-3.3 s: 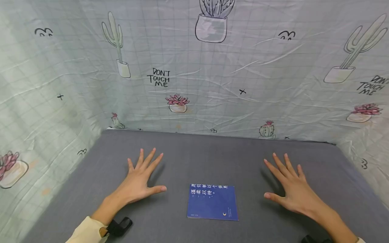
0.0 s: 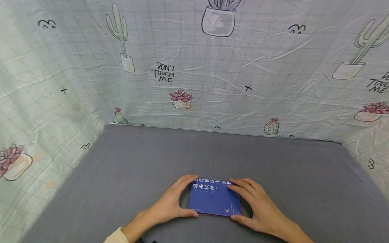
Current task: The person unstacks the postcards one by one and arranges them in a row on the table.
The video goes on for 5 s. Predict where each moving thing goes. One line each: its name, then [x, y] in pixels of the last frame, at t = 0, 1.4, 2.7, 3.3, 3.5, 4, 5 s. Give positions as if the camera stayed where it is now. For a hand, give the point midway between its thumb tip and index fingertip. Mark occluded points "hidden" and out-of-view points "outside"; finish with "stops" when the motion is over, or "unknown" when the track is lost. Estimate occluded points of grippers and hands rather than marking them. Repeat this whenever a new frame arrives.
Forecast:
blue postcard: [215, 197] [192, 174] [161, 155] [154, 150] stops
left hand: [196, 196] [172, 174] [147, 155] [142, 151] stops
right hand: [228, 202] [210, 181] [176, 161] [168, 156] [167, 156] stops

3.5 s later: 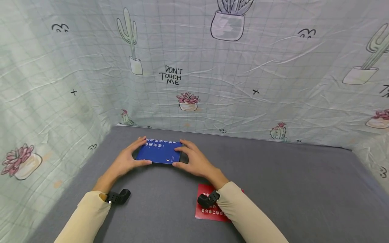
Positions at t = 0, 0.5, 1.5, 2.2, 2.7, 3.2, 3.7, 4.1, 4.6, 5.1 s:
left hand: [148, 151] [148, 151] [148, 153] [148, 153] [153, 151] [168, 160] [187, 177] [200, 198] [204, 203] [204, 203]
right hand: [173, 157] [171, 157] [170, 158] [169, 158] [175, 158] [192, 166] [209, 180] [220, 194] [230, 205] [233, 208]

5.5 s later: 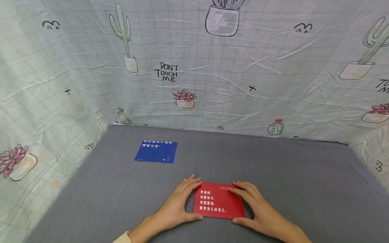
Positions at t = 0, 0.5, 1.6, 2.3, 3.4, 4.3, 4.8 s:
red postcard: [219, 200] [219, 198] [214, 179] [204, 160] [196, 154] stops
left hand: [202, 201] [202, 198] [196, 181] [187, 162] [181, 154] stops
right hand: [229, 205] [230, 205] [225, 186] [214, 168] [204, 159] stops

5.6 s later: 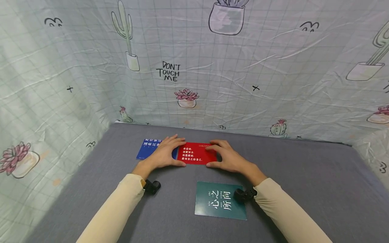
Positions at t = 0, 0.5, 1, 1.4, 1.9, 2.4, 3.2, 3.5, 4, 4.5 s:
left hand: [185, 154] [185, 154] [188, 164] [196, 182] [202, 198] [201, 199] [202, 200] [202, 199] [204, 201] [204, 198]
right hand: [206, 158] [211, 157] [217, 166] [225, 181] [232, 200] [232, 204] stops

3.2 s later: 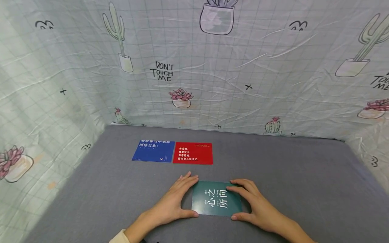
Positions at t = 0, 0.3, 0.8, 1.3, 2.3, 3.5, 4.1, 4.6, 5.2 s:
green postcard with four large characters: [217, 198] [217, 198] [217, 198] [218, 196] [231, 173] [235, 154] stops
left hand: [198, 198] [198, 198] [200, 200] [199, 196] [212, 173] [218, 155] stops
right hand: [227, 203] [227, 203] [227, 203] [228, 204] [244, 180] [246, 158] [243, 158] unknown

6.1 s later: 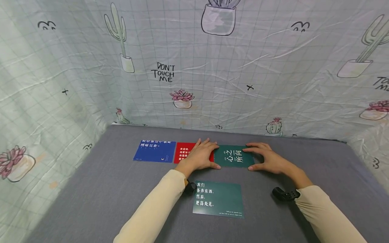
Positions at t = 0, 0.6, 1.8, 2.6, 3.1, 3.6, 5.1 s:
left hand: [219, 157] [219, 157] [204, 180] [201, 191] [202, 193] stops
right hand: [245, 160] [245, 160] [240, 181] [233, 195] [232, 197] stops

